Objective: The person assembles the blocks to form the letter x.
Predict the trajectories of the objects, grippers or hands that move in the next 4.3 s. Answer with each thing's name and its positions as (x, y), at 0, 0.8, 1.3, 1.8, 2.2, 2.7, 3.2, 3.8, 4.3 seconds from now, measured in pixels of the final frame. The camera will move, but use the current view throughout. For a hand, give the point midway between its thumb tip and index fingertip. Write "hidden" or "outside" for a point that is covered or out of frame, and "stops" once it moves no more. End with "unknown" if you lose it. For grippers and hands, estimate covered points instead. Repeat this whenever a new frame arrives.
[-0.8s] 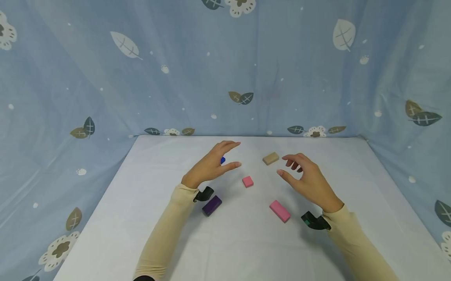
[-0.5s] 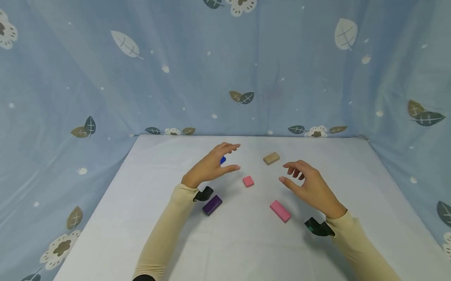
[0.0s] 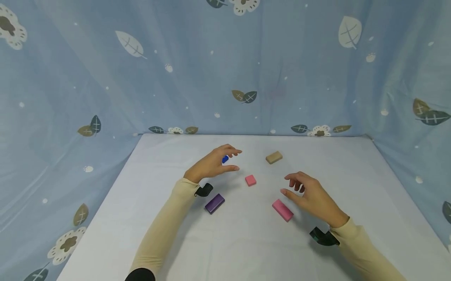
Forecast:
left hand: (239, 162) (244, 168) (246, 173) (248, 177) (248, 180) (250, 182) stops
right hand: (283, 189) (282, 198) (283, 203) (282, 207) (282, 210) (281, 211) (280, 213) stops

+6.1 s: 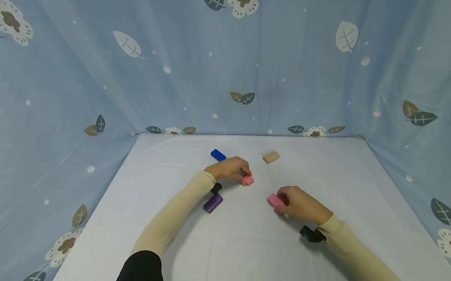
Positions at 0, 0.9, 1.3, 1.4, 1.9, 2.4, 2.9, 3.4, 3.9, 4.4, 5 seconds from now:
long pink block: (276, 202) (272, 203) (270, 200) (269, 199) (266, 198) (265, 197) (264, 196) (263, 195) (262, 195) (260, 194) (258, 192)
right hand: (276, 209) (270, 209) (268, 205) (268, 205) (265, 204) (263, 203) (262, 202) (261, 201) (260, 200) (259, 199) (257, 198)

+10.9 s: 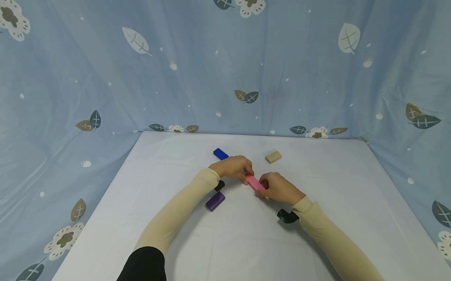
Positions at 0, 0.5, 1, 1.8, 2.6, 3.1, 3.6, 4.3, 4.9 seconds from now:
left hand: (250, 182) (250, 182) (250, 182) (250, 182) (251, 182) (251, 182) (250, 182) (247, 173) (238, 167)
right hand: (256, 194) (257, 188) stops

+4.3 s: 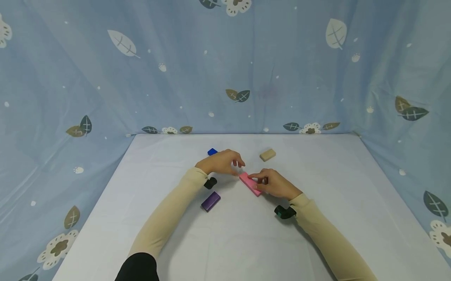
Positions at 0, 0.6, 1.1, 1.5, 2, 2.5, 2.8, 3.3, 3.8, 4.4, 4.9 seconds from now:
left hand: (240, 172) (231, 166) (223, 166) (218, 172) (213, 180) (212, 187) (212, 191) (212, 198) (213, 202) stops

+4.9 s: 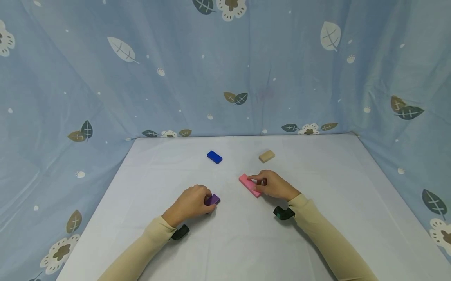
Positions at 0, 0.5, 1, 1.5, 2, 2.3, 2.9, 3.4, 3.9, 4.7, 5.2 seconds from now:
purple block: (212, 201) (213, 200) (216, 198) (218, 195) (220, 193) (222, 192) (225, 190) (229, 189) (231, 187) (234, 186) (235, 185)
left hand: (211, 205) (213, 205) (215, 203) (216, 200) (219, 198) (221, 197) (225, 195) (227, 194) (229, 193) (232, 191) (233, 191)

